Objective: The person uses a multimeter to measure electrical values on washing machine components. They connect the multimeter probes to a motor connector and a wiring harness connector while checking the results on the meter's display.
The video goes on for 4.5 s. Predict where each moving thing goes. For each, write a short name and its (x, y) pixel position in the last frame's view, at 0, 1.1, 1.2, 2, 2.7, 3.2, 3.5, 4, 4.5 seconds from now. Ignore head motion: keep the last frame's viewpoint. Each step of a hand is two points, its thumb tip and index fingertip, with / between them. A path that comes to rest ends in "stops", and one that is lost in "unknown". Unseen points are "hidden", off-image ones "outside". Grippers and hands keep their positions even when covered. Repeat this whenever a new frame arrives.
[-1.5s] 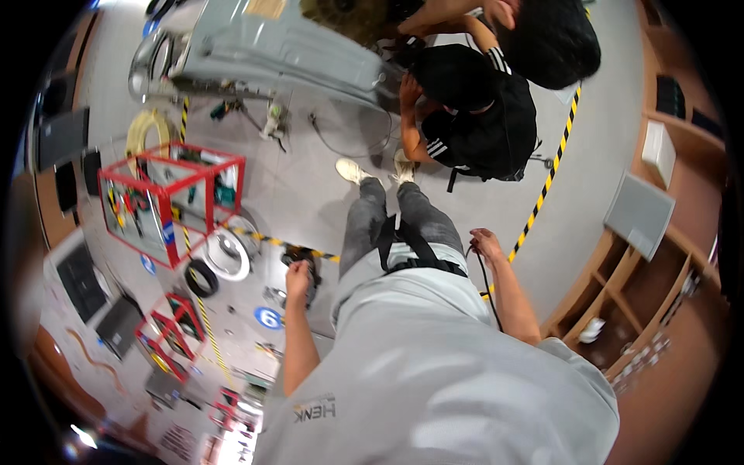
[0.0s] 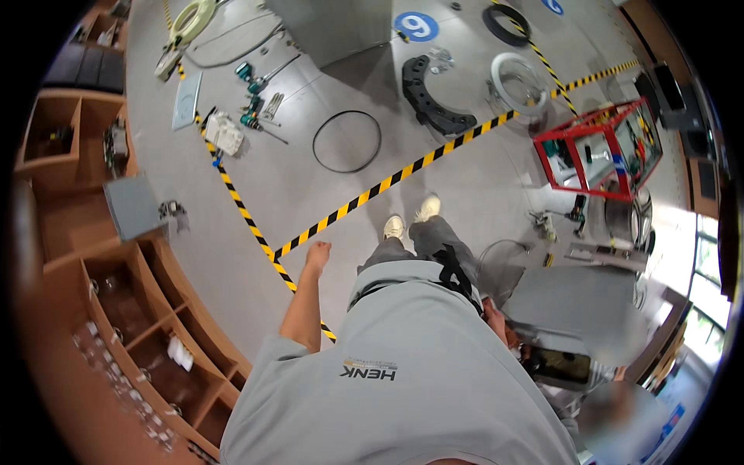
left hand: (332, 243)/(331, 247) (291, 247)/(295, 250) (285, 245)/(288, 249) (248, 208)/(252, 211) (241, 207)/(245, 209) (237, 208)/(238, 208) (238, 206)/(240, 208) (245, 213)/(248, 215) (240, 206)/(243, 209)
right hand: (488, 307)/(484, 309) (425, 152)/(428, 155) (418, 152)/(422, 155) (382, 175)/(389, 181) (371, 174)/(377, 178) (369, 186)/(375, 190) (369, 189)/(373, 193) (373, 174)/(380, 179) (373, 178)/(379, 182)

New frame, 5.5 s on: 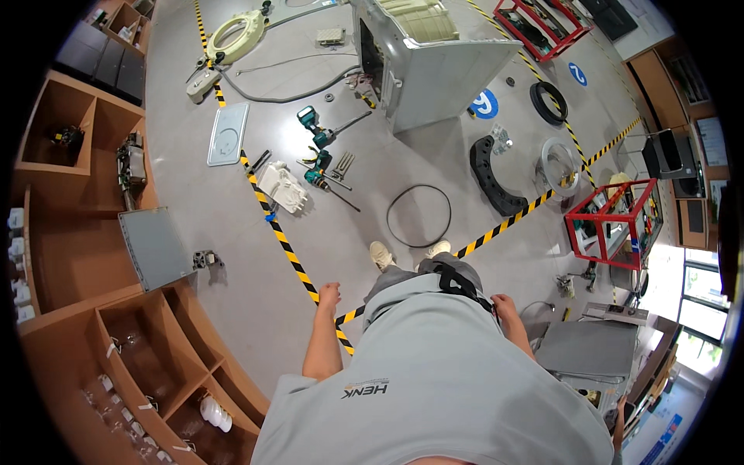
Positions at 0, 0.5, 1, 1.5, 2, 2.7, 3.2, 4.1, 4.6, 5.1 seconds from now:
left hand: (337, 284)/(337, 284) (340, 293)/(340, 293) (343, 288)/(343, 291) (345, 298)/(345, 300) (340, 293)/(340, 295) (342, 292)/(341, 294) (339, 296)/(339, 298) (368, 226)/(364, 228) (427, 175)/(422, 178) (444, 120)/(440, 124)
right hand: (491, 296)/(490, 298) (494, 288)/(493, 290) (495, 284)/(494, 284) (497, 268)/(497, 271) (494, 271)/(494, 272) (495, 276)/(494, 277) (496, 278)/(495, 280) (516, 278)/(513, 282) (547, 253)/(542, 256) (564, 181)/(561, 187)

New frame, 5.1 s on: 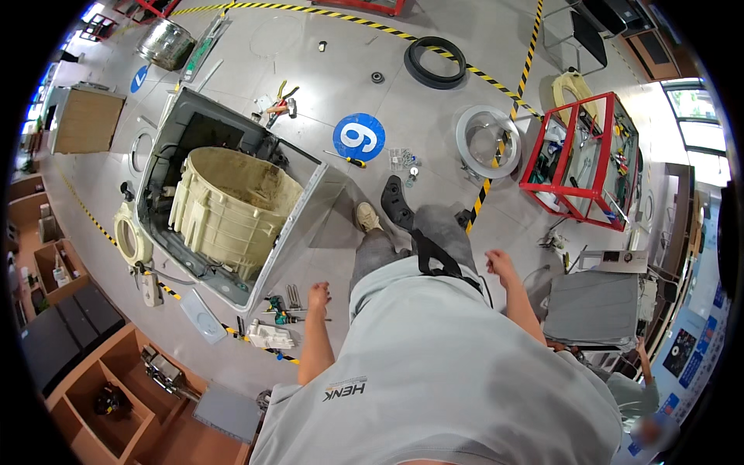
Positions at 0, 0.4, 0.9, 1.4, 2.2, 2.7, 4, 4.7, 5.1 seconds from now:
left hand: (328, 283)/(329, 284) (329, 255)/(331, 257) (379, 192)/(385, 196) (359, 113)/(365, 114) (315, 85)/(321, 86) (298, 57)/(303, 57) (253, 42)/(255, 43) (262, 39)/(264, 39) (261, 45)/(263, 46)
right hand: (488, 254)/(486, 257) (486, 196)/(486, 202) (473, 48)/(473, 54) (444, 14)/(446, 19) outside outside outside outside unknown

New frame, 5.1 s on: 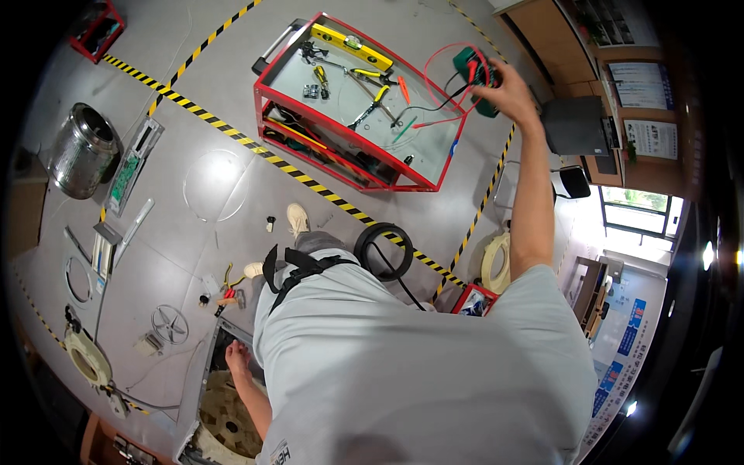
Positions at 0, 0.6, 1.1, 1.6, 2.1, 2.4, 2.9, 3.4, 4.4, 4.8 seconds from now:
green digital multimeter: (478, 80) (84, 230) (93, 395) (60, 384) hidden hidden hidden outside outside outside
red and black test leads with probes: (446, 91) (89, 318) (106, 389) (64, 380) (47, 371) hidden hidden hidden (97, 435) (101, 439)
left hand: (235, 338)/(238, 342) (174, 352)/(166, 341) (96, 397)/(90, 380) (65, 384)/(64, 360) (55, 388)/(53, 384) unknown
right hand: (477, 89)/(490, 59) (128, 217)/(65, 172) (92, 365)/(82, 383) (54, 366)/(56, 382) unknown

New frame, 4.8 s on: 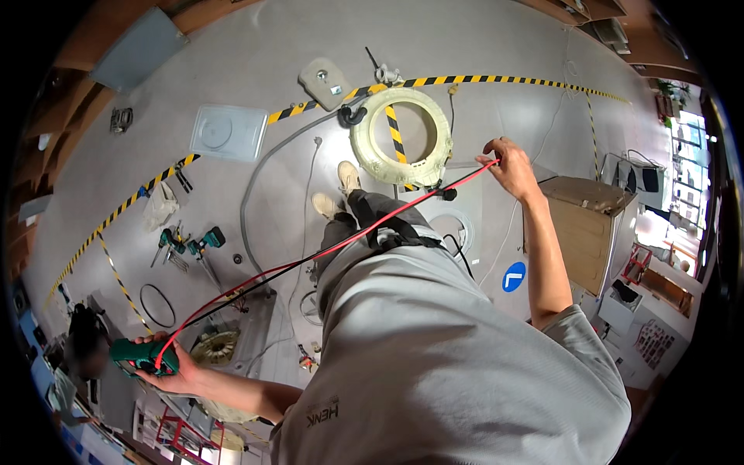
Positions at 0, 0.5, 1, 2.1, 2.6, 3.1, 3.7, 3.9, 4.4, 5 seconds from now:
green digital multimeter: (144, 356) (156, 357) (198, 387) (241, 403) (255, 402) (241, 349) (226, 269) (206, 269) (133, 284) (114, 297)
red and black test leads with probes: (343, 244) (327, 227) (344, 247) (319, 238) (320, 238) (320, 184) (370, 140) (351, 137) (189, 117) (156, 148)
left hand: (137, 368)/(132, 342) (151, 375)/(146, 347) (199, 404)/(188, 378) (246, 416)/(231, 397) (259, 414)/(246, 397) (236, 365)/(227, 338) (219, 289)/(230, 243) (202, 291)/(209, 247) (129, 300)/(132, 268) (112, 318)/(111, 286)
right hand: (480, 155)/(492, 155) (513, 122)/(518, 118) (512, 66)/(515, 72) (395, 23)/(415, 22) (349, 11)/(361, 9) outside outside outside outside outside

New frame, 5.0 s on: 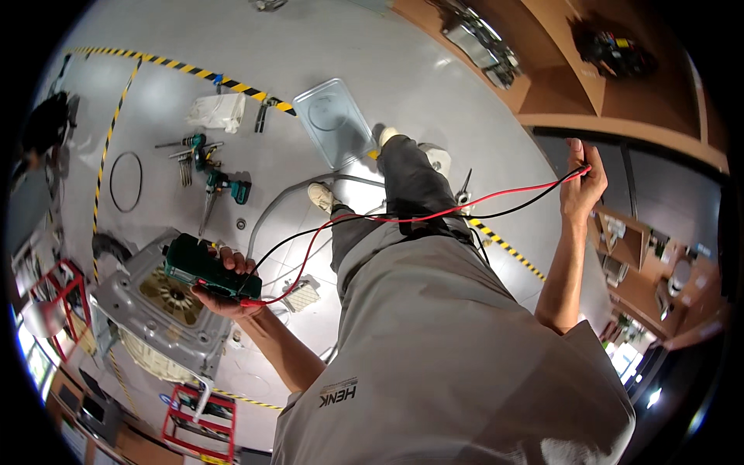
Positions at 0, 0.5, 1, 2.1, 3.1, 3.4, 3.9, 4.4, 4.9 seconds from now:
green digital multimeter: (212, 270) (282, 157) (358, 15) (286, 17) (293, 82) stops
red and black test leads with probes: (416, 219) (425, 68) outside outside (310, 61) (313, 62) (311, 69) (317, 81) (319, 80)
left hand: (191, 292)/(212, 249) (262, 174)/(276, 138) (352, 16)/(366, 13) (288, 11)/(287, 19) (291, 77)/(295, 80) (291, 77)/(295, 81) (296, 79)/(300, 87) (303, 84)/(298, 91) (307, 84)/(297, 92)
right hand: (574, 139)/(571, 142) outside outside outside (289, 59)/(288, 56) (291, 62)/(290, 60) (291, 63)/(289, 63) (300, 79)/(296, 77) (301, 80)/(297, 81)

